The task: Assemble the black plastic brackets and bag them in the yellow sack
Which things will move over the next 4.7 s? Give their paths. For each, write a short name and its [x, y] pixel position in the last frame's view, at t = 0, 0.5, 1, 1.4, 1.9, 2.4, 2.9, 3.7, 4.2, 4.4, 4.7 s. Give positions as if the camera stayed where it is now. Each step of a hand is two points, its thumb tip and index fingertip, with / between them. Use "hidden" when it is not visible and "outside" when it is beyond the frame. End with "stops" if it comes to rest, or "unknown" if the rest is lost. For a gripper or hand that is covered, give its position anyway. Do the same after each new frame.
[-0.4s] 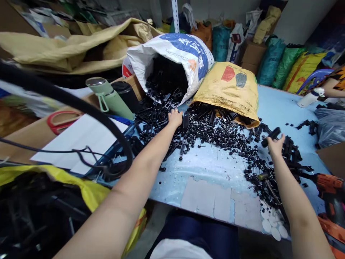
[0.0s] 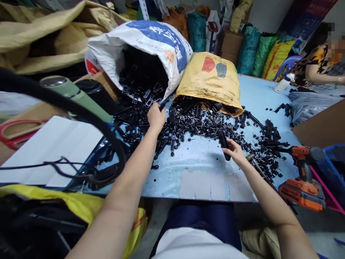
black plastic bracket body: [224, 145] [223, 179] [217, 175] [215, 179] [209, 173] [206, 180] [206, 176] [207, 176] [207, 178] [206, 179] [205, 175]
short black plastic link: [163, 105] [195, 164] [196, 176] [201, 176] [204, 171] [197, 165] [187, 175] [185, 175] [184, 176] [183, 177] [197, 180]
long black plastic arm: hidden hidden hidden hidden hidden hidden [271, 140] [237, 197] [229, 199] [229, 199] [226, 194]
left hand: [163, 110]/[159, 108] [194, 167]/[192, 167] [199, 179]/[196, 175] [205, 178]/[208, 169] [203, 174]/[206, 162] [199, 179]/[211, 173] [205, 180]/[208, 173] [208, 179]/[209, 172] [214, 193]/[210, 176] [215, 189]/[209, 177] [205, 154]/[205, 150]
right hand: [221, 148]/[222, 140] [224, 184]/[225, 174] [215, 179]/[214, 169] [213, 176]/[205, 163] [206, 178]/[203, 161] [259, 137]/[263, 133] [268, 140]/[264, 136] [228, 179]/[231, 176] [218, 187]/[220, 184] [219, 183]/[220, 181] [221, 182]/[224, 178]

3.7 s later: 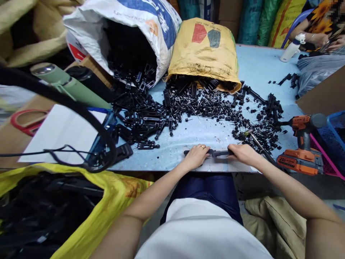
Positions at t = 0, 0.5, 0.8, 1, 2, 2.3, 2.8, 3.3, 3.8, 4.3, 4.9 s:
black plastic bracket body: [208, 153] [207, 154] [206, 155] [206, 151] [206, 148] [206, 149] [205, 150] [213, 151] [214, 156] [219, 185] [199, 124]
short black plastic link: [187, 153] [186, 153] [185, 154] [198, 156] [200, 156] [200, 157] [199, 156] hidden hidden hidden hidden
long black plastic arm: [222, 153] [216, 157] [213, 155] [214, 155] [212, 158] [212, 158] [212, 158] [213, 155] [209, 163] hidden hidden
left hand: [208, 154]/[209, 149] [214, 166]/[209, 152] [214, 163]/[209, 153] [203, 132]/[204, 128] [192, 146]/[194, 148] [191, 149]/[195, 146] [191, 150]/[195, 144] [215, 157]/[213, 147] [212, 152]/[203, 154] [199, 184]/[219, 164] [189, 112]/[184, 107]
right hand: [226, 154]/[230, 151] [217, 161]/[220, 158] [218, 157]/[219, 156] [220, 157]/[224, 153] [224, 128]/[223, 126] [219, 131]/[218, 131] [218, 147]/[215, 146] [218, 156]/[214, 148] [222, 159]/[232, 156] [225, 162]/[211, 149] [215, 85]/[215, 79]

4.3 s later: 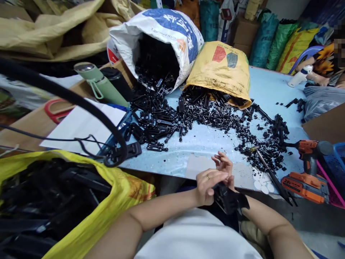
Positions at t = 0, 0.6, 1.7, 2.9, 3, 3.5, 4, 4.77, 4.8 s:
black plastic bracket body: [226, 199] [207, 135] stops
black plastic bracket body: hidden [228, 96] [214, 152] [210, 154] [212, 163] [209, 168] [212, 168] stops
short black plastic link: hidden hidden [202, 139] [203, 152] [201, 156] [197, 167] [192, 163] [191, 165] [190, 165]
long black plastic arm: hidden hidden hidden hidden hidden hidden [258, 130] [223, 176] [223, 176]
left hand: [210, 195]/[228, 178] [200, 122]/[196, 117] [204, 142]/[204, 138] [203, 154]/[204, 145] [203, 157]/[200, 148] [204, 168]/[206, 155] [208, 167]/[212, 162] [219, 181]/[216, 166] [218, 181]/[216, 166]
right hand: [233, 176]/[220, 161] [226, 100]/[228, 96] [213, 157]/[212, 149] [209, 155]/[206, 144] [217, 143]/[215, 135] [242, 115]/[250, 110] [260, 138]/[261, 133] [221, 178]/[224, 174] [221, 177]/[224, 174]

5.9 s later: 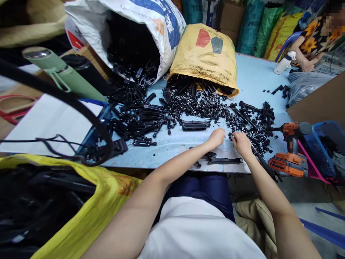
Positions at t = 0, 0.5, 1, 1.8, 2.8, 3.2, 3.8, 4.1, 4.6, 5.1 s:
black plastic bracket body: [208, 155] [204, 152] [204, 153] [211, 156] [216, 187] [198, 134] [191, 128] stops
long black plastic arm: [225, 161] [225, 161] [225, 161] [218, 158] hidden hidden hidden hidden hidden hidden
black plastic bracket body: hidden hidden hidden hidden hidden [202, 96] [200, 88] [207, 125] [210, 146] [210, 148]
short black plastic link: hidden hidden hidden hidden hidden hidden [150, 95] [154, 106] [198, 141] [202, 142]
left hand: [223, 135]/[225, 136] [190, 142]/[189, 145] [193, 146]/[194, 143] [208, 161]/[211, 152] [200, 193]/[217, 169] [200, 139]/[202, 133] [148, 107]/[152, 105] [156, 107]/[153, 104] [198, 142]/[198, 139] [201, 145]/[204, 137]
right hand: [231, 137]/[230, 138] [228, 134]/[225, 132] [217, 150]/[217, 151] [217, 163]/[213, 154] [215, 162]/[202, 151] [198, 97]/[200, 94] [195, 93]/[195, 90] [202, 131]/[202, 127] [208, 137]/[204, 130] [208, 146]/[204, 133]

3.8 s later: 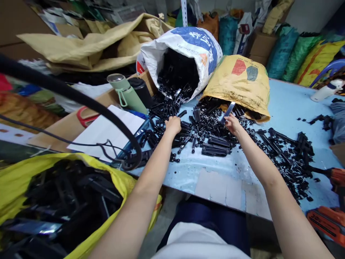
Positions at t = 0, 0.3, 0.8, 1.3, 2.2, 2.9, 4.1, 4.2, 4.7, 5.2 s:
black plastic bracket body: [228, 113] [230, 151] [232, 177] [233, 182] [222, 180] [221, 180] [220, 180] [221, 183] [220, 183] [223, 184]
short black plastic link: [181, 114] [184, 126] [221, 171] [226, 174] [211, 176] [202, 176] [198, 177] [199, 177] [198, 177] [213, 190]
long black plastic arm: hidden hidden hidden hidden [268, 148] [260, 155] [230, 191] [231, 193] [230, 193] [236, 197]
left hand: [178, 125]/[181, 124] [187, 128]/[184, 125] [222, 174]/[222, 169] [226, 179]/[230, 170] [215, 178]/[217, 164] [219, 181]/[223, 174] [227, 194]/[224, 179] [226, 195]/[224, 180] [228, 196]/[222, 182] [242, 155]/[244, 156]
right hand: [223, 118]/[223, 115] [225, 158]/[226, 153] [234, 170]/[228, 157] [233, 181]/[230, 164] [247, 151]/[247, 143] [256, 159]/[260, 160] [236, 193]/[239, 191] [235, 195]/[238, 192] [237, 192]/[238, 191] [240, 200]/[241, 193]

